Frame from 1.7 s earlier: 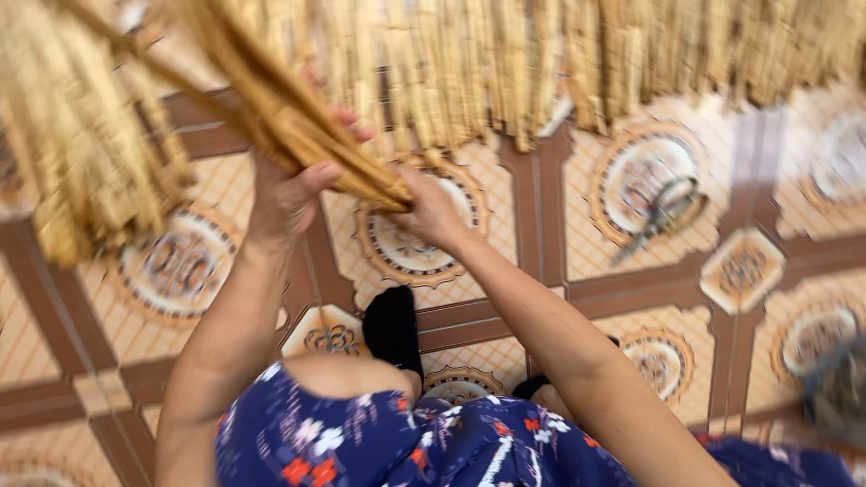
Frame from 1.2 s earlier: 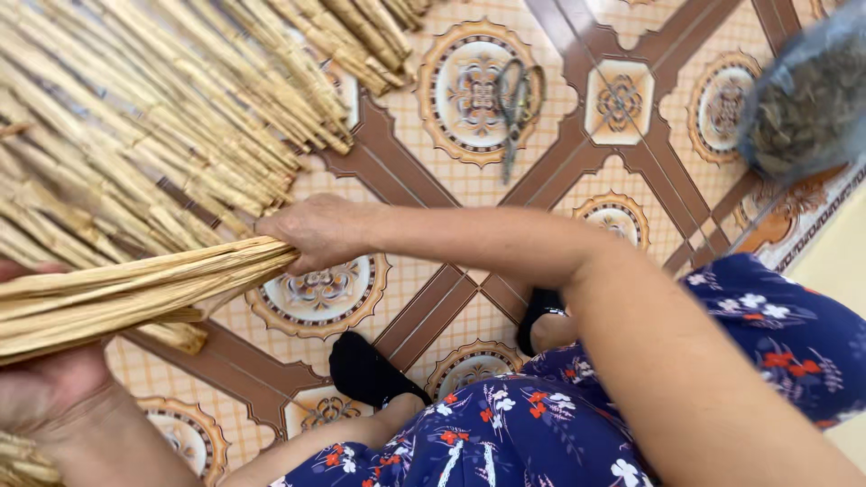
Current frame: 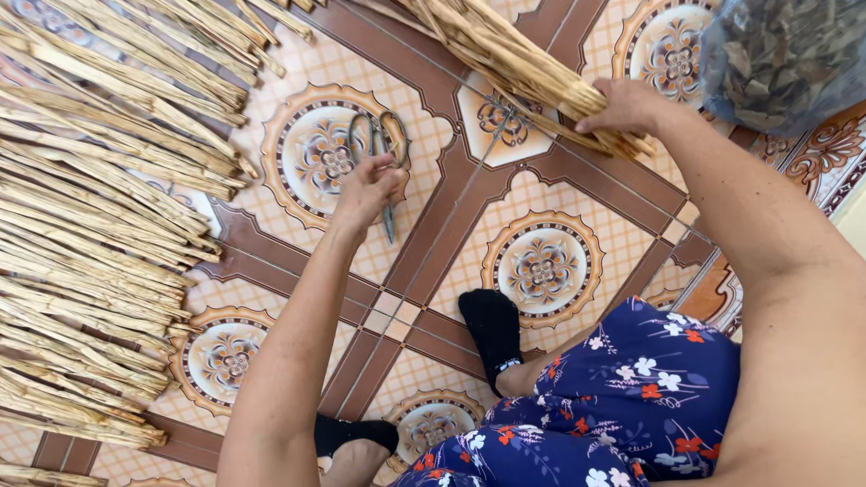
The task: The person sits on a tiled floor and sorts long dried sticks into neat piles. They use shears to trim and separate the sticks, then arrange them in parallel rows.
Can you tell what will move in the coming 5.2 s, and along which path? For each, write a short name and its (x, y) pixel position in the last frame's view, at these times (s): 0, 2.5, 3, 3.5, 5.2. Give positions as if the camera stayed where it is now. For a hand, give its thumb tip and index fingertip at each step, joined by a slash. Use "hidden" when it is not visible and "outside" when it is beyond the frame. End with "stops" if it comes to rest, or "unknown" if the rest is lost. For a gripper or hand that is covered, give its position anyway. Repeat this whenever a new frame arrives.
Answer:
bundle of dried sticks: (494, 51) (540, 68) (550, 63) (561, 57) hidden
left hand: (402, 173)/(392, 157) (360, 208)/(358, 200) (359, 210)/(358, 201) stops
right hand: (560, 137)/(582, 94) (549, 26)/(554, 33) unknown

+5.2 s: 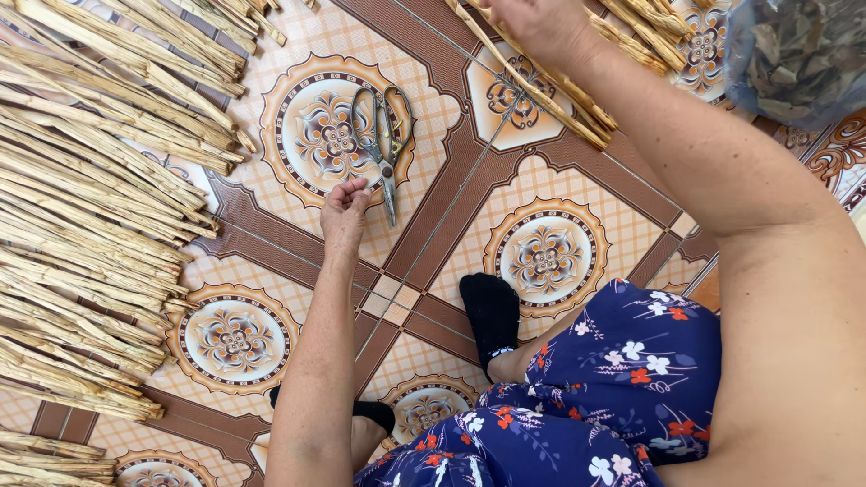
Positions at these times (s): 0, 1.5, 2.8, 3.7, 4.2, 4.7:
metal shears: (384, 149) (384, 149) (358, 234) (339, 293) (327, 294) (308, 335)
bundle of dried sticks: hidden hidden outside (41, 464) hidden hidden
left hand: (367, 193)/(365, 182) (373, 194)/(368, 182) outside outside unknown

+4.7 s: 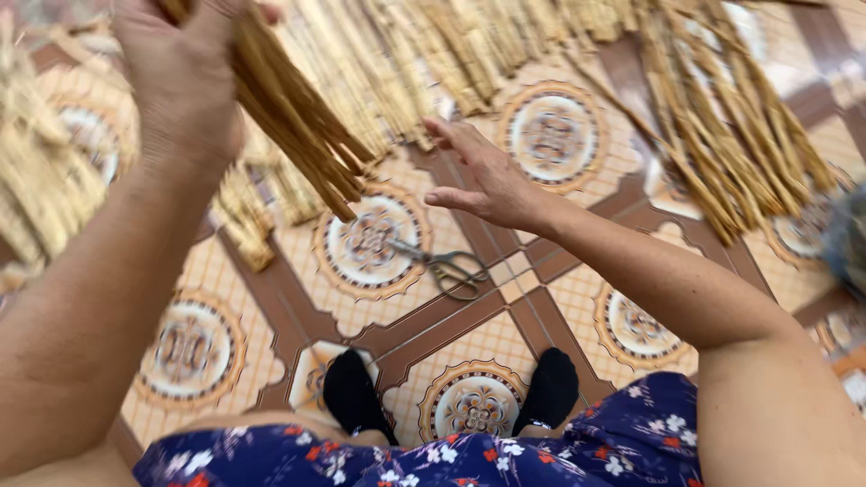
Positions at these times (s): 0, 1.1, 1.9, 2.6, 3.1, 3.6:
bundle of dried sticks: hidden (505, 105) (589, 187) (613, 198) (615, 211) (615, 214)
right hand: (431, 204)/(429, 124) (548, 242)/(559, 207) (602, 244)/(614, 232) (632, 214)/(636, 213) (660, 210)/(669, 214) (649, 218)/(664, 213)

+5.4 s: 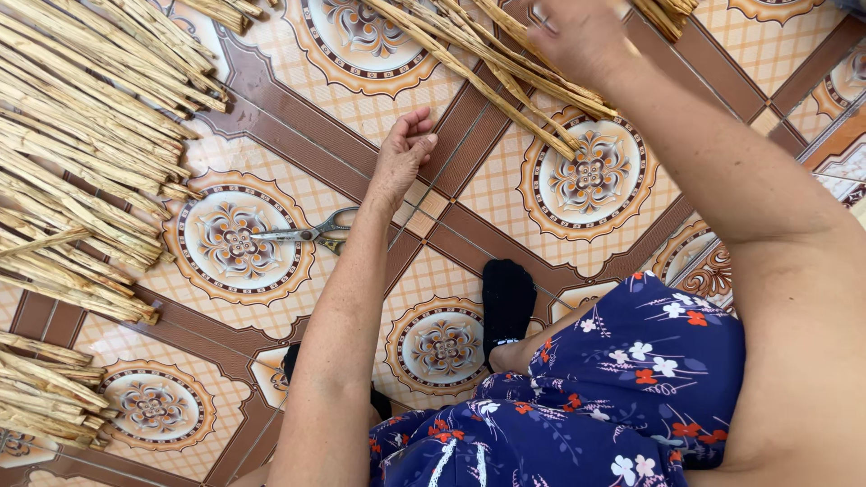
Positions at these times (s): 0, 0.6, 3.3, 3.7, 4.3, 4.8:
metal shears: (315, 234) (315, 234) (312, 298) (304, 300) (292, 365) (292, 365)
bundle of dried sticks: (494, 57) (499, 36) outside stops
bundle of dried sticks: (49, 386) (49, 386) hidden hidden outside outside
right hand: (520, 30)/(531, 9) (500, 90)/(488, 57) (326, 298)/(320, 278) (317, 299)/(313, 280) (156, 384)/(108, 299) (198, 301)/(185, 236)

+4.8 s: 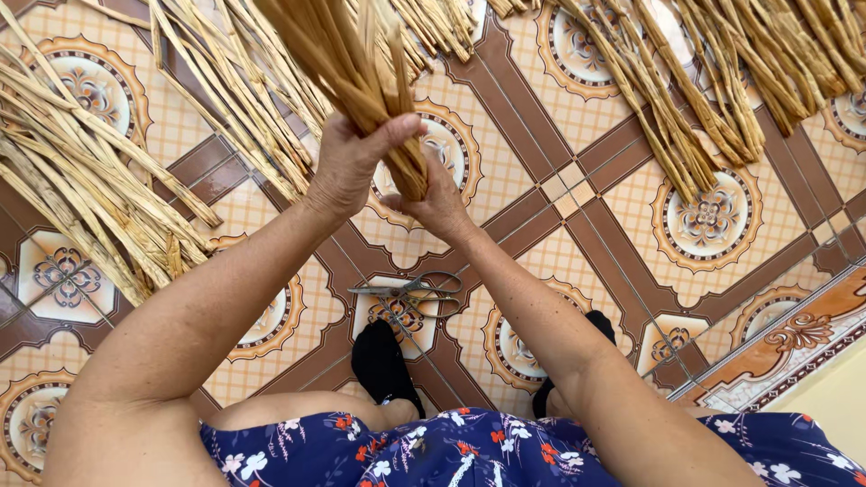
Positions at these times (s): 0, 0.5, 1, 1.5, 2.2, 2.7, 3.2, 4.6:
bundle of dried sticks: (349, 68) (534, 84) (558, 145) (581, 156) (574, 159) (582, 165) (582, 169) (569, 111)
left hand: (412, 124)/(411, 109) (495, 88)/(475, 40) (408, 146)/(405, 135) (392, 153)/(391, 146) (360, 154)/(359, 148) (350, 162)/(351, 155) (341, 167)/(339, 159) (323, 172)/(322, 164)
right hand: (380, 197)/(405, 139) (534, 159)/(558, 135) (567, 184)/(576, 174) (612, 155)/(626, 157) (610, 154)/(616, 156) (600, 142)/(606, 135) (602, 147)/(622, 128) (729, 183)/(735, 182)

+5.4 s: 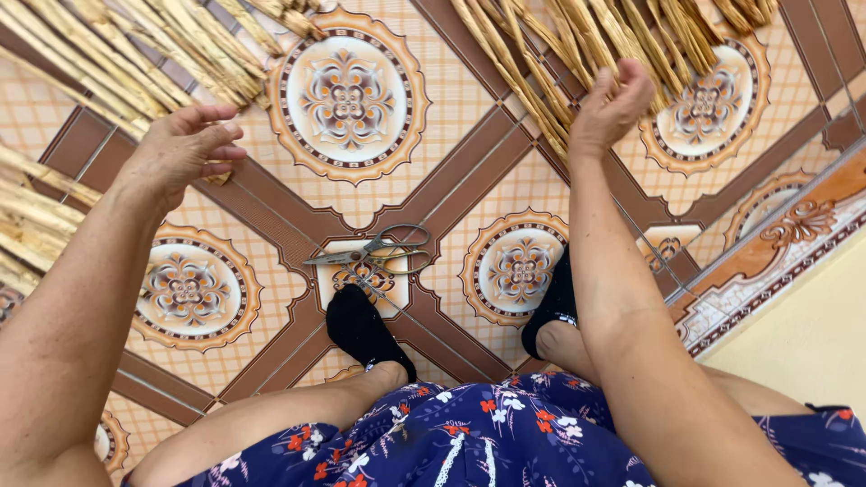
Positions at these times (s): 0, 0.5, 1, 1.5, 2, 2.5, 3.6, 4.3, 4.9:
metal shears: (372, 254) (372, 254) (372, 254) (360, 249) (358, 250) (376, 279) stops
bundle of dried sticks: (34, 216) (34, 216) (80, 222) (75, 218) (74, 238) (82, 173) (165, 159) (198, 100) (420, 150)
left hand: (234, 128)/(233, 115) (202, 117)/(200, 101) (13, 169)/outside (83, 158)/outside outside outside (91, 134)/(35, 63) (101, 8)/(113, 34) (313, 95)/(312, 86)
right hand: (614, 48)/(631, 43) (514, 73)/(523, 45) (380, 199)/(370, 190) (362, 255)/(355, 241) (365, 257)/(353, 238) (347, 243)/(342, 229) (343, 209)/(338, 180) (397, 210)/(403, 186) (504, 248)/(514, 236)

